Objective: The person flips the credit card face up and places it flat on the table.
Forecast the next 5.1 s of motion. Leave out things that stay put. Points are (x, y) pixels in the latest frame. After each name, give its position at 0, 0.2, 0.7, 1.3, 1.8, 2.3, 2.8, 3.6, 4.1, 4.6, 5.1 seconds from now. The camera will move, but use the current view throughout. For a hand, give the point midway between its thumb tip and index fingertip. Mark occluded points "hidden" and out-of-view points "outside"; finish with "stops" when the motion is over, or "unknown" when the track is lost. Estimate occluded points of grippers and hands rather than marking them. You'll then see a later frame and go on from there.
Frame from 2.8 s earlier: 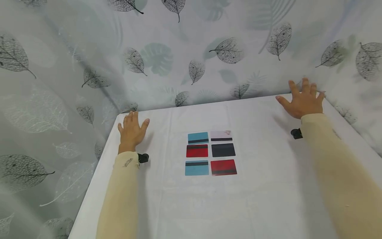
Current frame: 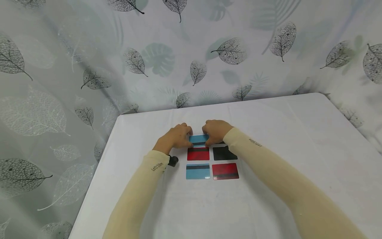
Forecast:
light blue card: (199, 140) (199, 140) (199, 140) (198, 140) (197, 138) (197, 136) (196, 135) (197, 133) stops
left hand: (194, 140) (194, 140) (194, 140) (193, 135) (191, 133) (196, 138) (194, 137) (194, 133) (195, 131) stops

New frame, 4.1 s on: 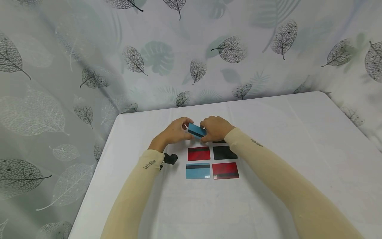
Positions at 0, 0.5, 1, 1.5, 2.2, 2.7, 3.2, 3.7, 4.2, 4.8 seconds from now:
right hand: (203, 135) (203, 135) (202, 135) (201, 135) (199, 133) (200, 134) (201, 131) (200, 125) stops

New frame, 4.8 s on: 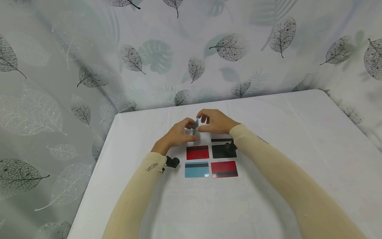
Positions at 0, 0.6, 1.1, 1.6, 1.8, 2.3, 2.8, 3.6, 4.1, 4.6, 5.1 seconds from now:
light blue card: (196, 127) (196, 131) (196, 133) (195, 135) (195, 136) (196, 136) (205, 133) stops
left hand: (199, 131) (197, 135) (196, 136) (193, 138) (193, 139) (193, 138) (200, 137) (214, 135) stops
right hand: (198, 124) (203, 129) (203, 133) (204, 136) (204, 137) (204, 136) (211, 133) (227, 136) stops

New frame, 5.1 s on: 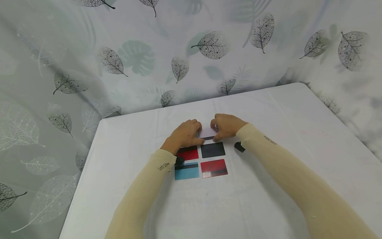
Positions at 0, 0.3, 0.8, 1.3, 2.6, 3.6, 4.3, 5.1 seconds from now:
pale pink card: (207, 134) (207, 134) (207, 133) (207, 132) (205, 130) (205, 125) stops
left hand: (203, 136) (203, 135) (204, 136) (204, 134) (202, 130) (202, 126) (206, 132) (204, 132)
right hand: (215, 135) (215, 134) (213, 135) (214, 134) (208, 131) (205, 127) stops

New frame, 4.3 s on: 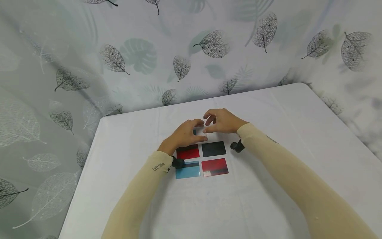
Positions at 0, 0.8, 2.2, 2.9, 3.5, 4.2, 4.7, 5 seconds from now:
pale pink card: (205, 125) (204, 126) (205, 131) (205, 133) stops
right hand: (205, 125) (207, 124) (214, 130) (215, 132) stops

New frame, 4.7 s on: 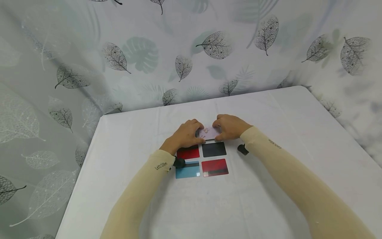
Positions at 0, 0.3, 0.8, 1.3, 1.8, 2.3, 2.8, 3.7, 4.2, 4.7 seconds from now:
pale pink card: (208, 133) (209, 133) (208, 134) (208, 135) (208, 135) (215, 130) stops
left hand: (206, 135) (206, 135) (206, 135) (205, 135) (197, 135) (188, 137) (184, 146) (182, 153) stops
right hand: (216, 134) (216, 135) (216, 135) (216, 135) (214, 134) (208, 137) (202, 143) (196, 152) stops

